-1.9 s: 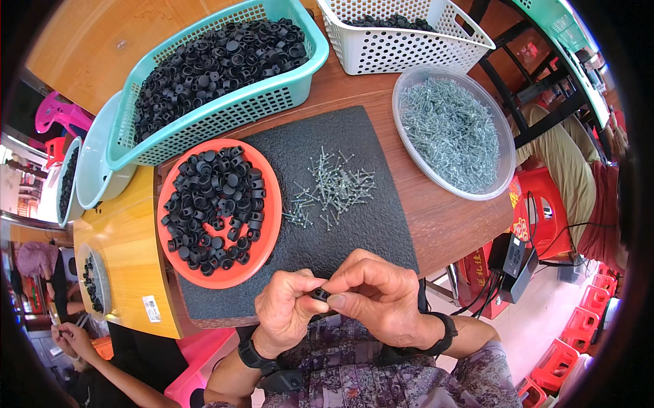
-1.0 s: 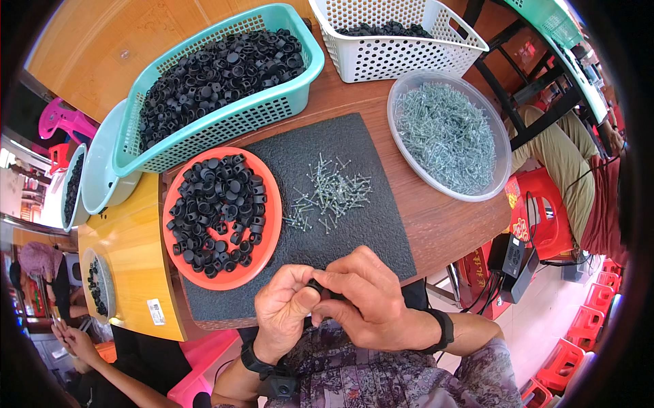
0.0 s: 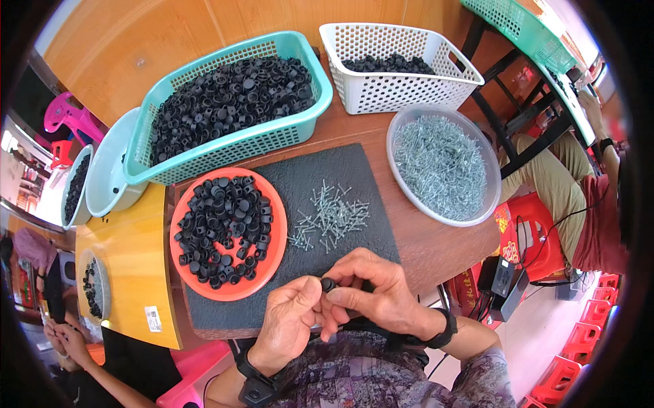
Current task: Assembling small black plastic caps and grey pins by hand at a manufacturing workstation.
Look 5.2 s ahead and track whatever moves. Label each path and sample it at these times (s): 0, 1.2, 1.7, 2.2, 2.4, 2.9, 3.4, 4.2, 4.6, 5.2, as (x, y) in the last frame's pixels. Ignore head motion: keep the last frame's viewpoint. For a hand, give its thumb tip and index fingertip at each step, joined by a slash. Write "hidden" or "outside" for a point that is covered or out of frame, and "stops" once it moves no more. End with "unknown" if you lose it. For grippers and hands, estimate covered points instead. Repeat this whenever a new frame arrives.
small black plastic cap: hidden hidden hidden hidden hidden hidden (305, 310) (320, 304) (314, 297) (315, 291)
left hand: (306, 278)/(333, 291) (200, 275)/(198, 265) (211, 277)/(212, 266) (218, 270)/(223, 256) (229, 266)/(230, 255) (215, 261)/(217, 254) (305, 318)/(300, 305) (321, 311)/(316, 298) (314, 305)/(309, 292) (310, 300)/(307, 281)
right hand: (333, 297)/(330, 282) (406, 124)/(407, 118) (400, 176)/(398, 172) (402, 189)/(399, 185) (400, 194)/(397, 189) (388, 220)/(387, 212) (346, 258)/(340, 245) (343, 252)/(340, 245) (340, 259)/(341, 256) (335, 300)/(337, 294)

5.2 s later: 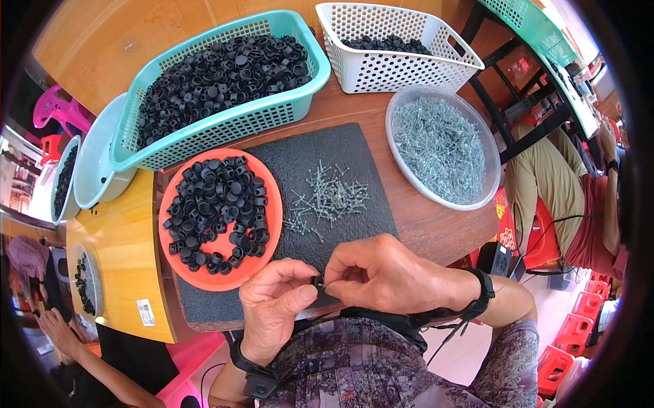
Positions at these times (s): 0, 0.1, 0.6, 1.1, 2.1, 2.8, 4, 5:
small black plastic cap: (317, 280) (317, 281) (314, 286) (316, 279) (299, 289) (286, 308) (295, 276) (307, 283)
thin grey metal pin: (324, 285) (324, 285) (324, 287) (318, 288) (308, 290) (297, 309) (305, 270) (316, 284)
small black plastic cap: hidden hidden hidden hidden hidden (270, 256) (316, 278) (328, 279)
left hand: (312, 290)/(308, 270) (313, 292)/(308, 271) (319, 295)/(312, 278) (321, 289)/(311, 273) (297, 295)/(296, 281) (287, 312)/(286, 301) (289, 282)/(287, 269) (294, 288)/(302, 272)
right hand: (339, 289)/(340, 283) (338, 290)/(340, 285) (335, 293)/(337, 292) (329, 279)/(330, 280) (316, 267)/(312, 255) (288, 256)/(276, 252) (323, 288)/(324, 267) (334, 290)/(325, 265)

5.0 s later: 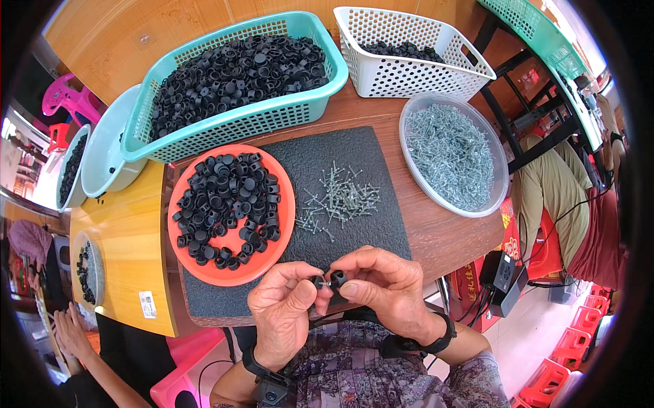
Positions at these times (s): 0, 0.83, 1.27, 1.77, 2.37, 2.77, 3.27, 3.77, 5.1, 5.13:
small black plastic cap: (317, 282) (325, 286) (327, 281) (331, 283) (332, 288) stops
left hand: (305, 285)/(313, 270) (321, 290)/(318, 278) (329, 287)/(319, 274) (334, 292)/(321, 278) (333, 296)/(320, 276) (333, 297)/(319, 277) (333, 296)/(321, 275) (336, 295)/(319, 274) (338, 300)/(332, 275) (339, 300)/(332, 275)
right hand: (343, 289)/(336, 264) (351, 284)/(338, 266) (348, 285)/(336, 265) (347, 287)/(337, 265) (342, 295)/(344, 272) (342, 297)/(344, 275) (343, 297)/(345, 278) (345, 294)/(345, 276) (349, 296)/(349, 281) (349, 296)/(349, 280)

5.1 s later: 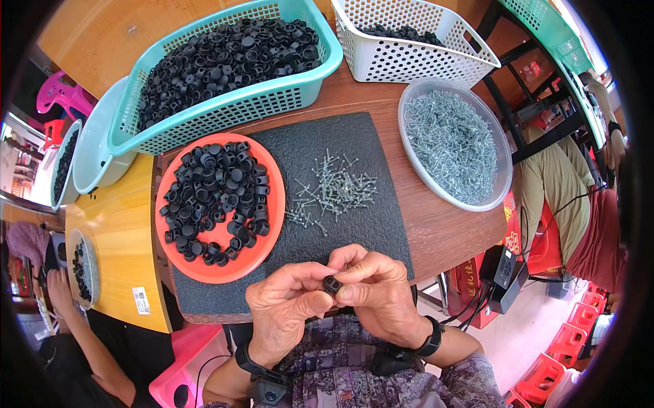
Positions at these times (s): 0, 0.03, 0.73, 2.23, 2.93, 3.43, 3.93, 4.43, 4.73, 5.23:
small black plastic cap: (328, 287) (328, 285) (328, 282) (323, 287) (314, 290) (324, 284) (354, 261) hidden hidden hidden
small black plastic cap: (332, 285) (332, 283) (331, 280) (326, 285) (316, 289) (326, 283) (357, 259) hidden hidden hidden
left hand: (331, 297)/(326, 268) (332, 297)/(326, 268) (330, 291)/(325, 264) (332, 298)/(317, 270) (323, 302)/(308, 275) (329, 291)/(317, 274) (339, 287)/(357, 272) (197, 263)/(190, 250) (234, 249)/(224, 234) (237, 248)/(231, 236)
right hand: (343, 292)/(343, 275) (343, 291)/(342, 275) (342, 291)/(345, 273) (339, 293)/(337, 280) (314, 317)/(321, 269) (324, 307)/(332, 268) (353, 272)/(357, 251) (435, 26)/(431, 32) (412, 20)/(415, 21) (420, 34)/(424, 27)

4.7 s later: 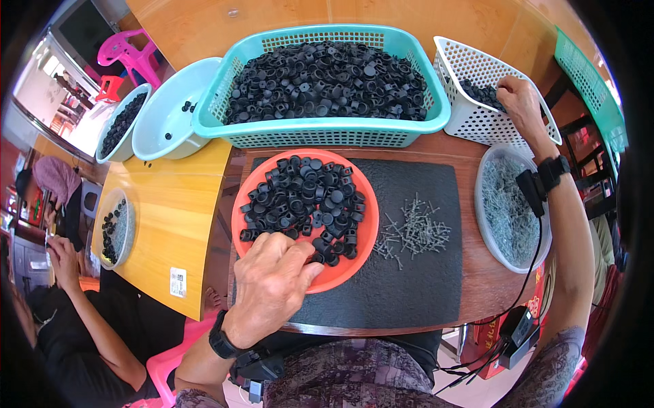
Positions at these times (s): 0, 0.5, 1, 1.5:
small black plastic cap: hidden (318, 257) (360, 293) (379, 300)
left hand: (311, 265)/(309, 251) (311, 265)/(311, 253) (346, 299)/(352, 288) (376, 309)/(378, 293)
right hand: (500, 89)/(501, 89) (508, 107)/(511, 100) (392, 300)/(392, 278) (390, 299)/(382, 290)

